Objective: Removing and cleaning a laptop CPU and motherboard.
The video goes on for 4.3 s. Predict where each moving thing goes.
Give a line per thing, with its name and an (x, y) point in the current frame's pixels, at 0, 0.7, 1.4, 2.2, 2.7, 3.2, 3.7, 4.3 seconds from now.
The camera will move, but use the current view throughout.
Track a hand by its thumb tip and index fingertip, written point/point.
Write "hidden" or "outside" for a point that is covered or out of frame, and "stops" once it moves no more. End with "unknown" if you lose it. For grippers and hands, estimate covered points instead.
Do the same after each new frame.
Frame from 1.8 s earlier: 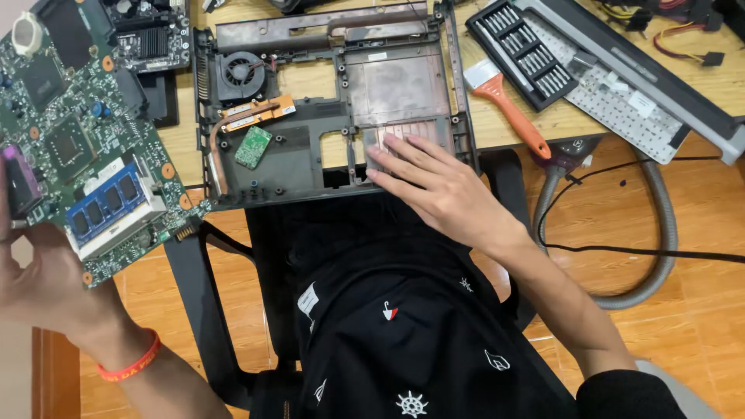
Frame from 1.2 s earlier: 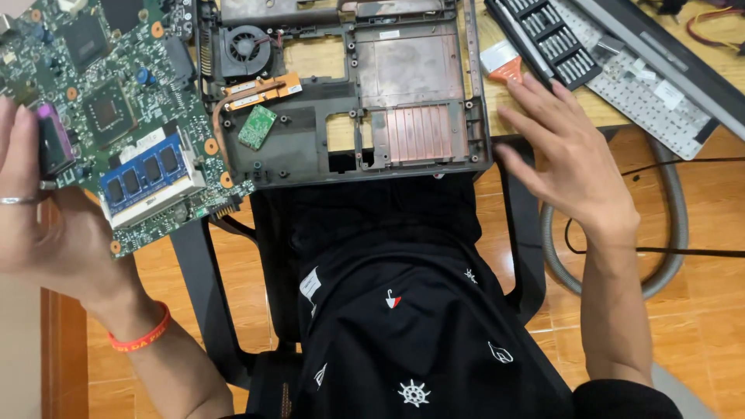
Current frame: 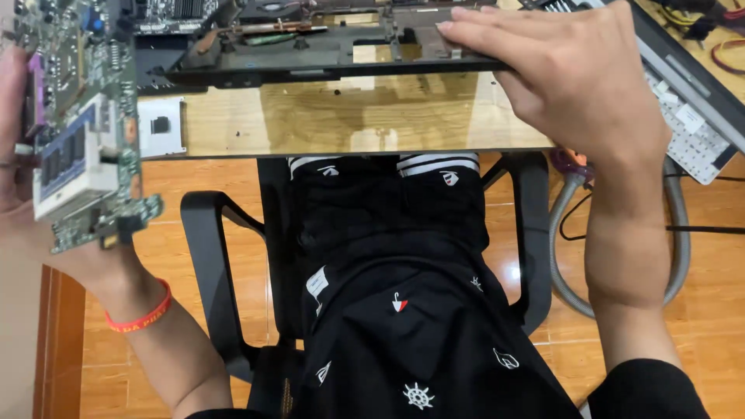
green laptop motherboard: (84, 99) (94, 112) (319, 115) (336, 118) (345, 117) (354, 115) (334, 121) (334, 121)
laptop bottom case: (367, 47) (375, 130) (375, 114) stops
black screwdriver bit case: (566, 54) (566, 54) (566, 54) (566, 54) (566, 54) (566, 54) (572, 54) (551, 59)
silver precision screwdriver: hidden hidden (552, 52) hidden hidden hidden (553, 49) (569, 54)
left hand: (124, 120)/(21, 73) (108, 127)/(30, 96) (234, 148)/(259, 97) (259, 149)/(290, 103) (282, 153)/(300, 103) (302, 173)/(308, 103) (304, 164)/(307, 104) (306, 171)/(306, 116)
right hand: (503, 50)/(454, 26) (484, 180)/(431, 159) (539, 76)/(561, 34) (556, 65)/(558, 50) (573, 58)/(571, 27) (607, 120)/(586, 77) (570, 96)/(571, 51) (631, 6)/(601, 22)

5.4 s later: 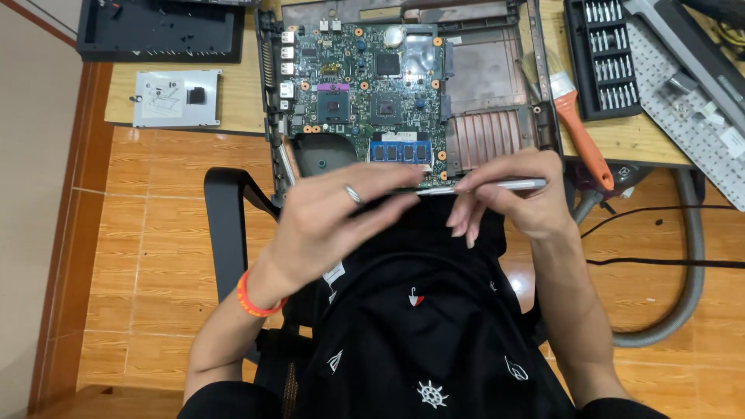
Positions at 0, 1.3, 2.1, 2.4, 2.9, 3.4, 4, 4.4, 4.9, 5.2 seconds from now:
black screwdriver bit case: (603, 56) (603, 56) (603, 56) (599, 28) (572, 26) (440, 83) (441, 86) (431, 92) (426, 99) (427, 107)
silver precision screwdriver: (483, 187) (488, 185) (664, 67) (642, 78) (603, 83) (493, 108) hidden hidden hidden (526, 135)
small screwdriver bit: (417, 192) (421, 189) (427, 151) (430, 142) (467, 95) (449, 68) (455, 82) hidden hidden hidden
left hand: (410, 203)/(413, 171) (414, 200)/(414, 183) (408, 163)/(418, 140) (413, 147)/(422, 128) (458, 110)/(454, 84) (443, 84)/(436, 61) (451, 101)/(445, 91) (451, 91)/(385, 20) (443, 98)/(439, 67) (447, 115)/(430, 96)
right hand: (481, 187)/(462, 186) (485, 185)/(469, 184) (566, 107)/(630, 82) (605, 57)/(634, 55) (583, 85)/(581, 83) (469, 135)/(474, 131) (471, 146)/(470, 137) (464, 152)/(469, 145) (459, 160)/(465, 152) (495, 138)/(494, 131)

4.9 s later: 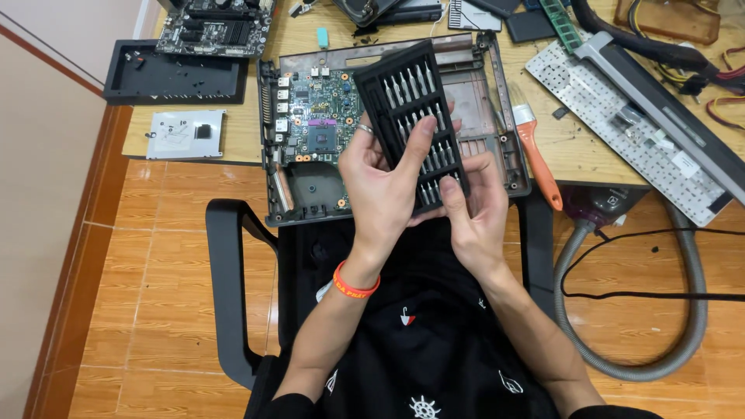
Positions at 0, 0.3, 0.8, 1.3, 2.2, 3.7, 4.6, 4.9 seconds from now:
black screwdriver bit case: (413, 123) (414, 129) (446, 138) (454, 142) (441, 139) (570, 91) stops
silver precision screwdriver: hidden (501, 152) (505, 151) (513, 140) (498, 134) (530, 96) (440, 158) (418, 138)
small screwdriver bit: hidden hidden hidden (477, 150) (472, 149) (512, 120) (396, 105) (377, 106)
left hand: (427, 123)/(424, 98) (432, 137)/(417, 122) (454, 154)/(427, 111) (464, 161)/(435, 118) (454, 143)/(440, 129) (486, 155)/(512, 112) (389, 108)/(386, 83) (368, 100)/(370, 76)
right hand: (446, 177)/(451, 171) (476, 157)/(473, 150) (479, 156)/(475, 139) (477, 152)/(487, 136) (467, 155)/(477, 147) (504, 120)/(510, 110) (432, 128)/(408, 107) (423, 153)/(403, 147)

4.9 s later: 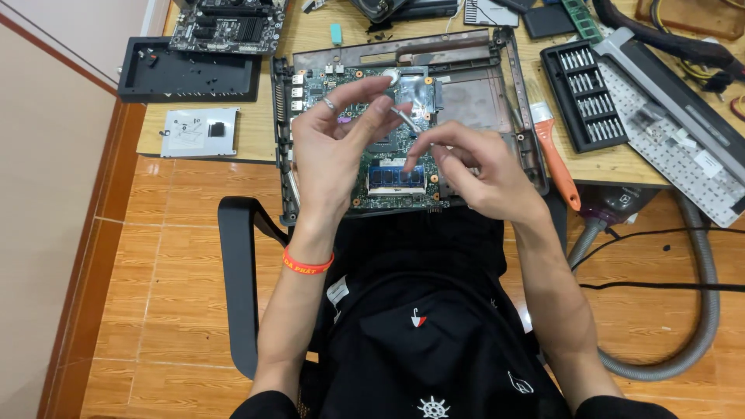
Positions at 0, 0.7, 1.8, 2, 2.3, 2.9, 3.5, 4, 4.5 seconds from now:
silver precision screwdriver: (433, 142) (437, 138) (348, 86) (344, 92) (347, 84) (349, 86) (335, 79) (347, 92) (351, 92)
small screwdriver bit: (393, 109) (390, 110) (338, 114) (334, 120) (336, 118) (337, 118) (336, 116) (339, 118) (342, 117)
left hand: (385, 104)/(387, 80) (393, 117)/(395, 80) (335, 136)/(299, 74) (337, 136)/(301, 76) (338, 136)/(302, 78) (344, 142)/(308, 81) (343, 140)/(307, 79) (344, 142)/(314, 85) (345, 143)/(325, 100)
right hand: (437, 157)/(418, 151) (438, 148)/(433, 119) (348, 102)/(340, 86) (345, 106)/(335, 92) (343, 99)/(342, 89) (353, 96)/(342, 85) (334, 87)/(349, 80) (350, 88)/(355, 81) (359, 83)/(350, 79)

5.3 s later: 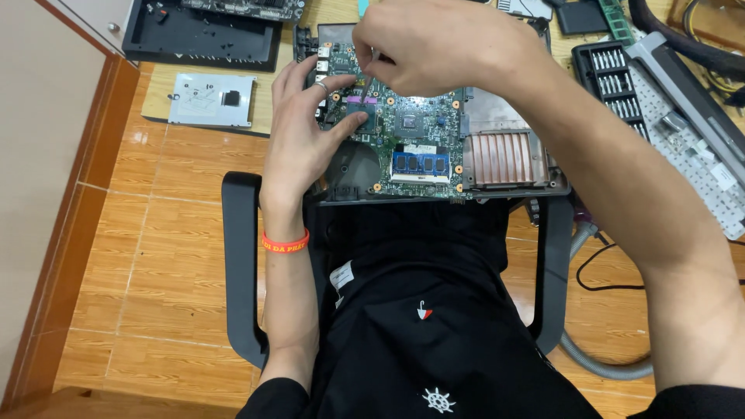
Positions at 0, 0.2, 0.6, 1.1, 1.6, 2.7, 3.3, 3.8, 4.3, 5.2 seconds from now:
left hand: (366, 122)/(352, 80) (366, 122)/(352, 81) (365, 121)/(355, 94) (365, 121)/(355, 94) (365, 124)/(355, 97) stops
right hand: (379, 58)/(382, 65) (380, 59)/(379, 60) (387, 57)/(377, 55) (390, 62)/(378, 58) (386, 64)/(377, 57) (382, 70)/(381, 56) (376, 64)/(379, 58) (371, 62)/(384, 58) (380, 52)/(389, 50) (398, 65)/(394, 54)

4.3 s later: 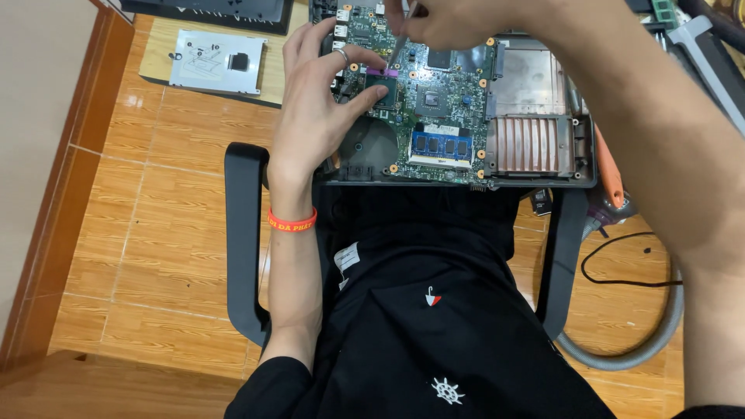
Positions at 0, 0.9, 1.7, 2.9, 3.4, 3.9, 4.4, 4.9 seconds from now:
green laptop motherboard: (417, 92) (417, 92) (416, 92) (428, 78) (420, 76) (434, 109) (439, 112) (444, 112)
silver precision screwdriver: (403, 37) (407, 36) (448, 43) (507, 49) (502, 76) (487, 95) (492, 102) (498, 105)
small screwdriver bit: (385, 70) (387, 69) (395, 40) (452, 16) (441, 48) (427, 77) (432, 80) (438, 84)
left hand: (385, 96)/(377, 66) (389, 97)/(374, 69) (362, 54)/(325, 66) (391, 68)/(373, 50) (373, 73)/(325, 17) (394, 107)/(357, 50) (408, 108)/(378, 51) (412, 112)/(381, 53)
right hand: (403, 14)/(412, 13) (421, 31)/(418, 19) (449, 49)/(440, 36) (515, 60)/(506, 37) (519, 83)/(509, 62) (503, 98)/(491, 80) (505, 106)/(491, 85) (510, 112)/(494, 91)

